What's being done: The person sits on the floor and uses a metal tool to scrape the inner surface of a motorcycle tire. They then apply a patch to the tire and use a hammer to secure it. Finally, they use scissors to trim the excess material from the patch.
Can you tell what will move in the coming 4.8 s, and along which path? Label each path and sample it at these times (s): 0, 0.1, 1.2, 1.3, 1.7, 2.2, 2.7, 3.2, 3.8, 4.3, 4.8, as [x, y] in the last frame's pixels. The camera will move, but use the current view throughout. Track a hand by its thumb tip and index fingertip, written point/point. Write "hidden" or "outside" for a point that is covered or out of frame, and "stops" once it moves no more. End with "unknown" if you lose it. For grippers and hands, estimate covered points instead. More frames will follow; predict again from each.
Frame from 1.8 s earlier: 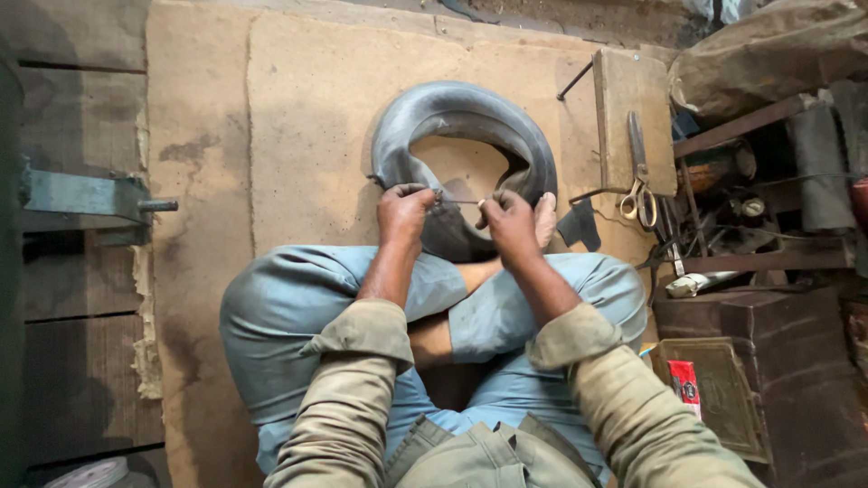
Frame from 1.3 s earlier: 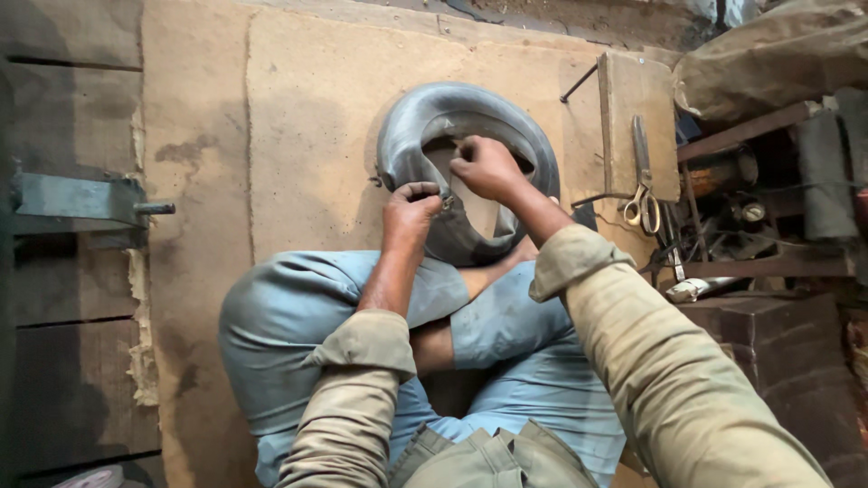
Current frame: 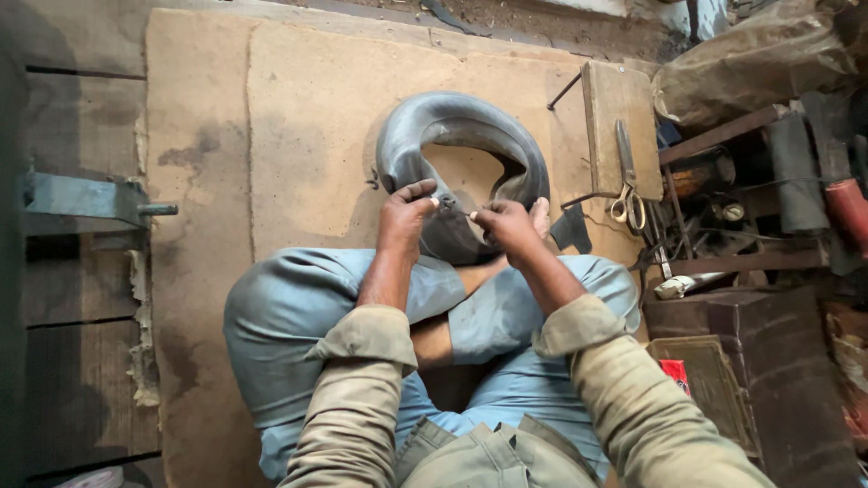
grey rubber inner tube: [462, 126] [462, 126] [464, 125] [464, 124] [463, 123] [459, 126] [459, 127] [458, 126] [456, 127] [469, 134] [498, 128]
left hand: [435, 202]/[434, 184] [434, 201]/[434, 184] [440, 199]/[436, 186] [441, 198]/[436, 186] [441, 199]/[437, 187] [411, 184]/[426, 182] [436, 198]/[432, 184] [426, 193]/[434, 185] [421, 191]/[429, 184] [430, 203]/[424, 194] [429, 205]/[422, 190]
right hand: [476, 213]/[476, 218] [476, 207]/[478, 213] [457, 184]/[455, 187] [456, 184]/[454, 187] [454, 185]/[452, 188] [427, 217]/[429, 211] [447, 215]/[451, 214] [459, 193]/[468, 199] [435, 222]/[437, 215] [449, 254]/[442, 215] [646, 237]/[649, 232]

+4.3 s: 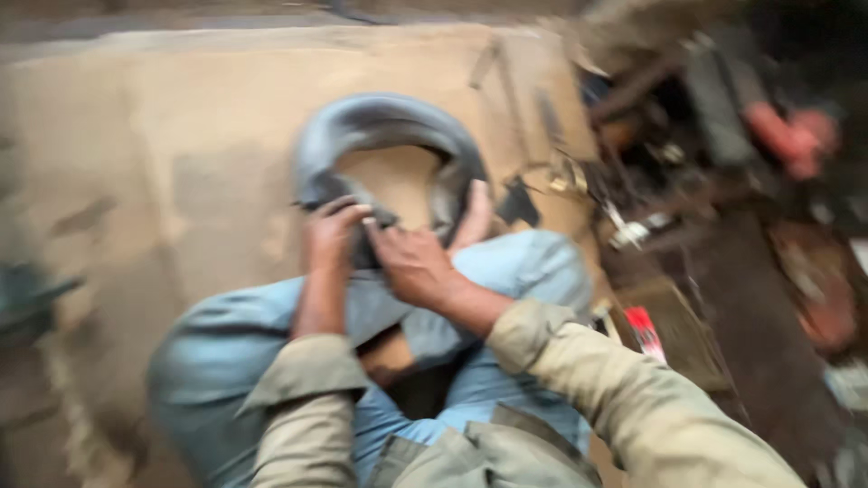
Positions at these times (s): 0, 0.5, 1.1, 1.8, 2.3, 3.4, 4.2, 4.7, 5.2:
grey rubber inner tube: [389, 127] [419, 116] [386, 115] [381, 124] [376, 120] [358, 128] [366, 126] [374, 124] [388, 124]
metal awl with black T-handle: hidden [593, 203] [586, 182] [403, 247] [406, 264] [406, 264] [404, 264] [427, 240] [443, 250]
right hand: [389, 259]/[373, 220] [591, 198]/[594, 192] [582, 190]/[596, 176] [408, 263]/[411, 228] [385, 215]/[385, 201] [370, 221]/[369, 206] [401, 250]/[392, 232] [423, 251]/[431, 216] [437, 254]/[441, 237]

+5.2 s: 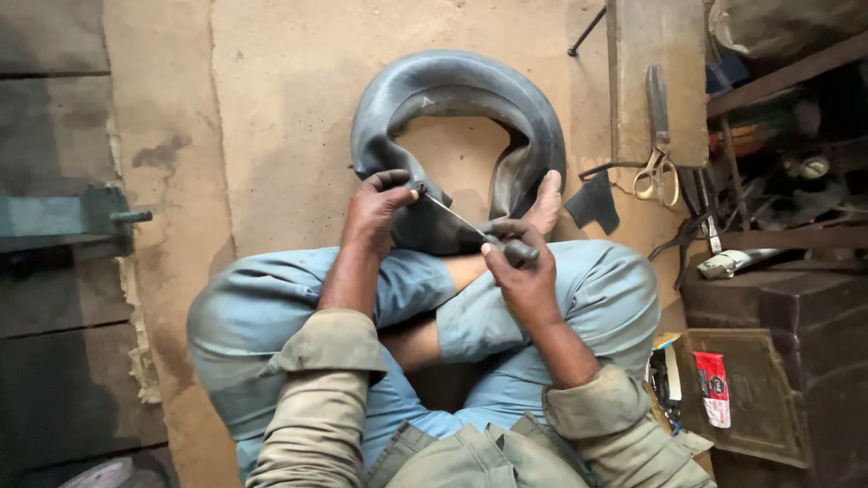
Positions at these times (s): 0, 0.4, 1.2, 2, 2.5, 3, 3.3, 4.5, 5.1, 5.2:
grey rubber inner tube: [458, 94] [457, 92] [446, 91] [439, 94] [434, 94] [438, 95] [433, 94] [427, 95] [418, 93] [421, 90]
metal awl with black T-handle: [496, 241] [494, 241] [493, 243] [496, 245] [490, 245] [491, 245] [485, 249] [461, 251] [514, 220] [513, 215]
right hand: [487, 249]/[495, 231] [479, 243]/[481, 230] [476, 245]/[476, 232] [478, 250]/[480, 235] [470, 250]/[472, 236] [469, 250]/[471, 237] [463, 255]/[466, 237] [439, 260]/[441, 237] [490, 235]/[490, 213] [486, 229]/[483, 208]

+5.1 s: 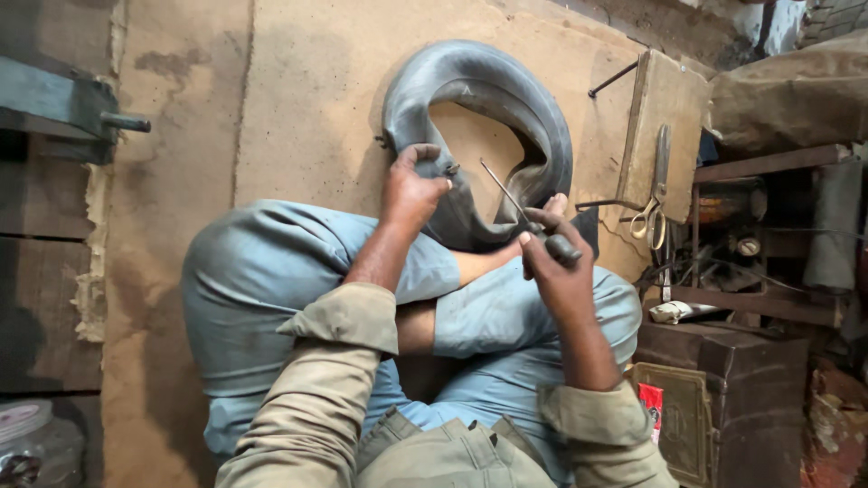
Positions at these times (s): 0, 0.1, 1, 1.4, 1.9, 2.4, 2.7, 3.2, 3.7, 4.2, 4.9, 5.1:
metal awl with black T-handle: [536, 228] [538, 222] [519, 227] [519, 227] [509, 217] [523, 219] [522, 219] [515, 205] [538, 185] [532, 169] stops
left hand: [444, 180]/[436, 151] [447, 181]/[438, 150] [441, 190]/[440, 156] [444, 190]/[444, 157] [445, 185]/[456, 160] [442, 184]/[455, 158] [442, 184]/[455, 157] [444, 185]/[458, 154] [443, 180]/[450, 146] [445, 178]/[451, 144] [447, 173]/[448, 141] [450, 177]/[449, 149]
right hand: [525, 236]/[526, 215] [525, 228]/[523, 209] [510, 232]/[514, 215] [511, 230]/[511, 219] [503, 222]/[505, 207] [514, 224]/[514, 211] [512, 222]/[513, 209] [507, 215]/[505, 197] [528, 193]/[524, 175] [523, 181]/[523, 167] stops

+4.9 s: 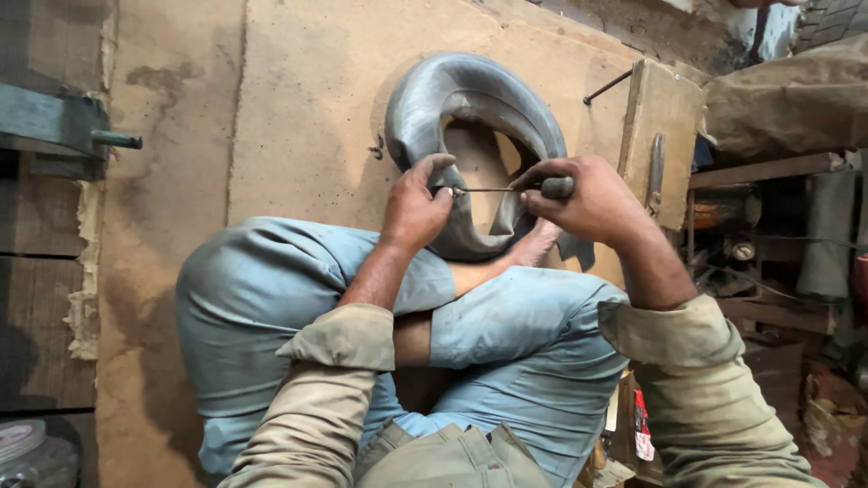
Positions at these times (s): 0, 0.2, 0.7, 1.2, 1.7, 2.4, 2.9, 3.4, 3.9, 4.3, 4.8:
grey rubber inner tube: [476, 96] [477, 98] [481, 98] [482, 101] [482, 99] [483, 97] [483, 99] [487, 100] [531, 112] [546, 136] [546, 136]
metal awl with black T-handle: [534, 190] [538, 190] [535, 191] [533, 199] [535, 194] [540, 197] [541, 202] [526, 211] [754, 249] [710, 269] [679, 325]
large brass-handled scissors: [654, 192] [654, 192] [654, 192] [654, 192] [654, 192] [654, 192] [654, 192] [654, 192] [654, 192] [654, 192] [634, 198]
left hand: [447, 189]/[449, 157] [450, 192]/[450, 163] [450, 193]/[454, 166] [448, 193]/[448, 168] [451, 193]/[455, 168] [450, 191]/[451, 168] [451, 192]/[453, 172] [445, 195]/[451, 174] [439, 194]/[433, 166] [425, 196]/[419, 168] [505, 235]/[505, 220]
right hand: [528, 203]/[524, 184] [531, 204]/[528, 186] [529, 204]/[526, 187] [524, 209]/[525, 192] [527, 206]/[523, 189] [532, 208]/[528, 192] [530, 212]/[525, 192] [518, 220]/[518, 200] [715, 262]/[748, 234] [699, 266]/[709, 254] [648, 249]/[670, 238]

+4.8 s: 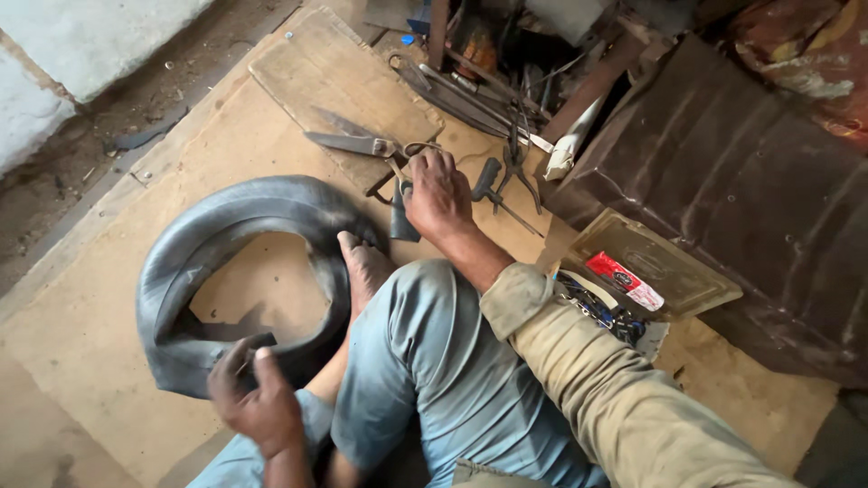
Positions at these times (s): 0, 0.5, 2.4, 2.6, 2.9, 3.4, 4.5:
large brass-handled scissors: [381, 148] [365, 166] [582, 313] [587, 309] [604, 284] [669, 229] [616, 216]
car tire on steel rim: hidden hidden outside outside outside outside [817, 223]
left hand: [261, 353]/[246, 346] [332, 284]/[324, 271] [618, 326]/[627, 333] [620, 316]/[628, 325] [639, 292]/[646, 300] [739, 258]/[734, 255] [747, 224]/[729, 170]
right hand: [410, 191]/[413, 164] [396, 190]/[396, 176] [619, 407]/[627, 388] outside/[738, 468] outside outside outside

